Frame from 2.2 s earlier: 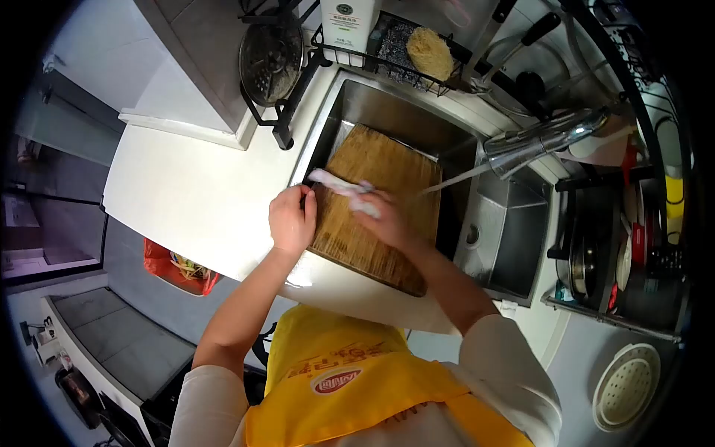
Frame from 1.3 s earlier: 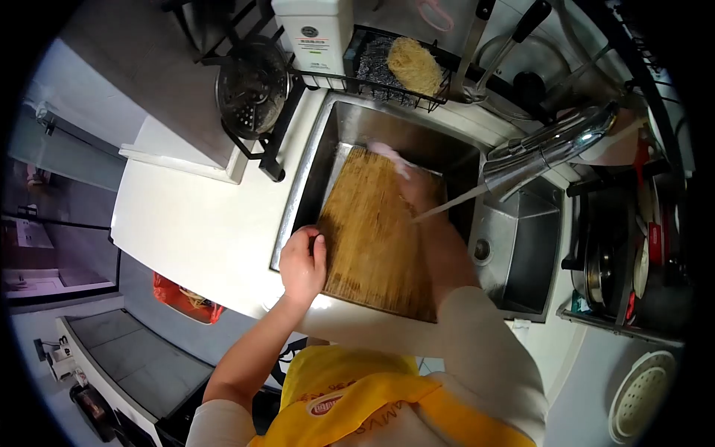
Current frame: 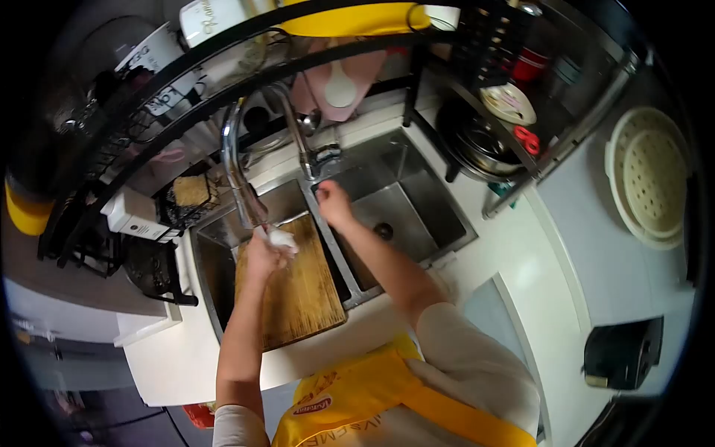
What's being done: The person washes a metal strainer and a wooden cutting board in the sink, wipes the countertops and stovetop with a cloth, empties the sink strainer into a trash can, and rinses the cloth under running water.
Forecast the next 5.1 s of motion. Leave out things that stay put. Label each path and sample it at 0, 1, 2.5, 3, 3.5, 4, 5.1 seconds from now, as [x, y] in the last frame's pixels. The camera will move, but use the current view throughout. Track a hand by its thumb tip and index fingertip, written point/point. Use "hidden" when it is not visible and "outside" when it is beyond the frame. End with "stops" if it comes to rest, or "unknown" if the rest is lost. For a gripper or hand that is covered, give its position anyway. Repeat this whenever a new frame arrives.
white cloth with pink trim: [279, 239] [281, 266] [253, 293] [245, 308] [220, 328] [186, 390] [146, 342]
left hand: [279, 244]/[275, 229] [275, 265]/[272, 241] [257, 294]/[259, 293] [235, 309]/[229, 293] [220, 353]/[205, 335] [186, 390]/[184, 385] [133, 335]/[134, 332]
right hand: [317, 192]/[321, 186] [285, 244]/[269, 258] [248, 284]/[250, 282] [265, 310]/[254, 298] [195, 292]/[197, 292] [163, 394]/[153, 379] unknown

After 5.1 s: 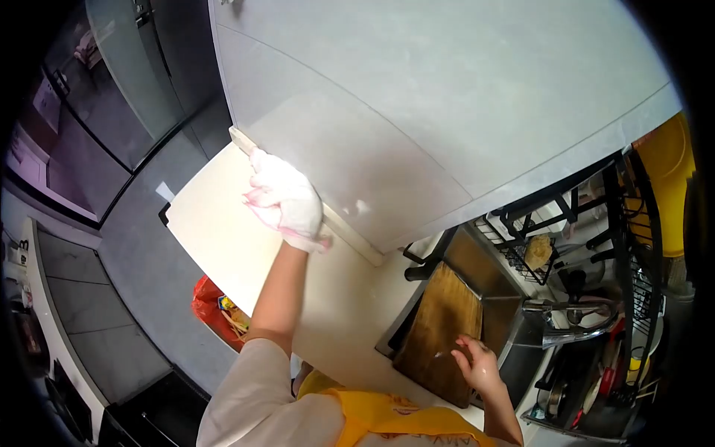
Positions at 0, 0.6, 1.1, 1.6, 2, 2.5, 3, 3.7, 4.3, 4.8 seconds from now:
white cloth with pink trim: [286, 199] [323, 289] [241, 208] [374, 231] [507, 93] [265, 147] [358, 236] [261, 280] [303, 264] [382, 323]
left hand: [283, 170]/[288, 170] [351, 286]/[353, 290] [225, 139]/[233, 136] [415, 264]/[403, 219] [550, 233]/[576, 152] [256, 118]/[247, 108] [386, 228]/[351, 209] [259, 261]/[233, 233] [348, 249]/[319, 224] [411, 327]/[416, 298]

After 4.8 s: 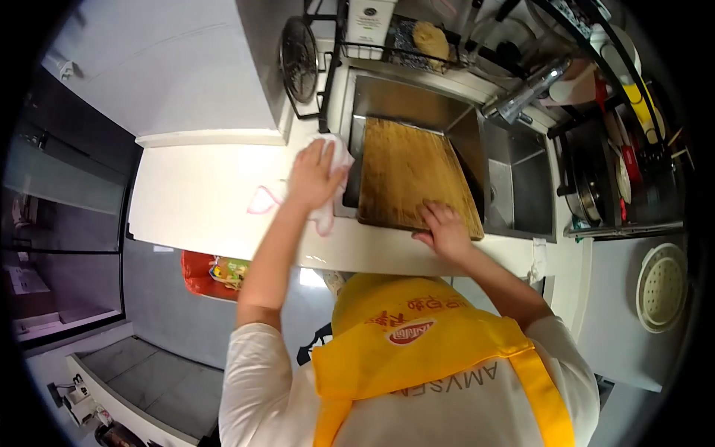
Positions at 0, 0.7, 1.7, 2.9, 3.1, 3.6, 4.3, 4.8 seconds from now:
wooden cutting board: [413, 179] [461, 149] [593, 212] [542, 206] [545, 207] [539, 202] stops
white cloth with pink trim: [313, 184] [359, 231] [376, 231] [439, 235] [489, 236] [517, 237] [586, 311] [544, 266]
left hand: [343, 171]/[329, 144] [395, 262]/[368, 216] [401, 255]/[386, 218] [452, 266]/[451, 227] [498, 272]/[501, 233] [520, 249]/[522, 238] [569, 297]/[578, 292] [509, 256]/[516, 242]
right hand: [418, 237]/[422, 210] [508, 163]/[510, 144] [643, 217]/[644, 211] [590, 224]/[591, 209] [582, 239]/[592, 221] [538, 259]/[540, 254] [589, 295]/[592, 288] [532, 262]/[538, 245]

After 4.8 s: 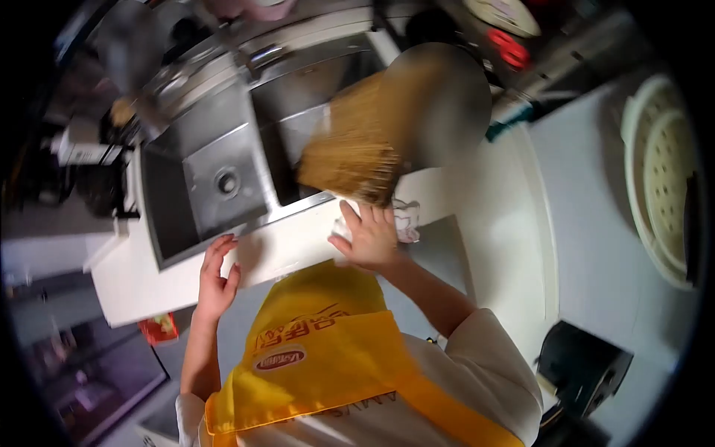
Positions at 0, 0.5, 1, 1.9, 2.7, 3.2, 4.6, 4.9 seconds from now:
white cloth with pink trim: [382, 223] [325, 243] [241, 264] [148, 202] [141, 188] [140, 166] [202, 119] [238, 177]
round perforated metal steamer plate: [101, 187] [101, 187] [101, 187] [101, 187] [98, 183] [89, 201] [105, 187] [105, 187]
left hand: [235, 266]/[236, 245] [165, 333]/[155, 321] [126, 302]/[120, 297] [124, 296]/[117, 293] [97, 202]/[94, 199] [86, 217]/[84, 213] [116, 252]/[113, 243] [123, 294]/[121, 288]
right hand: [344, 231]/[357, 198] [300, 233]/[318, 199] [235, 257]/[242, 235] [130, 185]/[131, 173] [120, 194]/[113, 186] [122, 185]/[118, 172] [212, 110]/[218, 93] [244, 175]/[252, 162]

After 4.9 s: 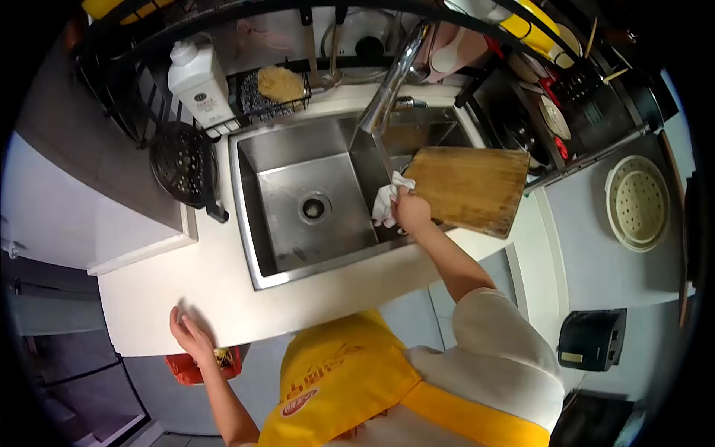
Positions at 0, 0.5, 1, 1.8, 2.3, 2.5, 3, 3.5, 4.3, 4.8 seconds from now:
white cloth with pink trim: [391, 199] [309, 225] [192, 268] stops
metal sink strainer: [314, 208] [313, 208] [312, 209] [248, 266] [177, 390] [214, 383] [189, 389] [192, 342] [299, 221] hidden
left hand: [184, 316]/[176, 307] [172, 325]/[168, 322] [175, 319]/[168, 320] [167, 341]/[164, 338] outside outside outside/[237, 444] [241, 428]/[245, 423] [284, 412]/[281, 410] [282, 429]/[278, 427]
right hand: [393, 199]/[402, 190] [313, 213]/[308, 214] [310, 204]/[320, 195] [265, 265]/[264, 256] [196, 389]/[192, 392] [221, 375]/[218, 378] [202, 388]/[198, 389] [208, 336]/[206, 330] [279, 202]/[279, 192] [165, 307]/[150, 281]

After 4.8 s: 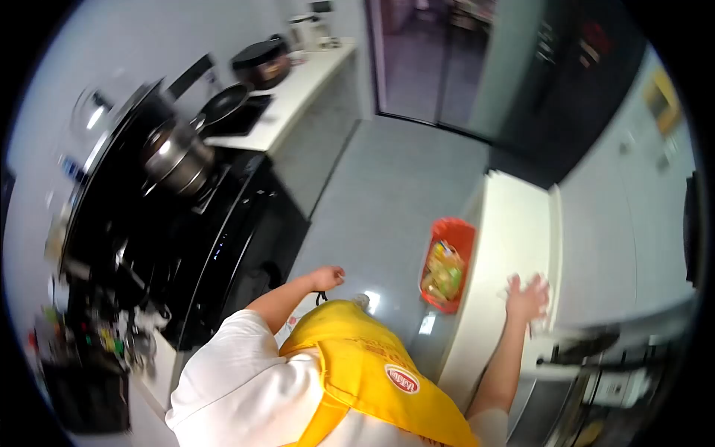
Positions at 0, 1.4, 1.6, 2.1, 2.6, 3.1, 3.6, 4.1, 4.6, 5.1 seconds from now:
steel oil pot with hinged lid: hidden [139, 343] [139, 343] [139, 343] [139, 343] [131, 343] [135, 341] [110, 335] [112, 320] [111, 322]
left hand: [341, 282]/[342, 276] [262, 377]/[261, 378] [251, 374]/[249, 371] [149, 320]/[141, 323] [148, 313]/[137, 312] [127, 362]/[129, 368] [136, 356]/[143, 354] [112, 349]/[119, 347] [109, 330]/[115, 329] [149, 312]/[131, 307]
right hand: [517, 279]/[539, 276] [501, 234]/[519, 230] [491, 243]/[503, 231] [275, 300]/[279, 288] [249, 302]/[247, 289] [242, 281]/[237, 272] [247, 297]/[245, 286] [241, 308]/[237, 297] [251, 322]/[251, 310] [256, 314]/[255, 302]

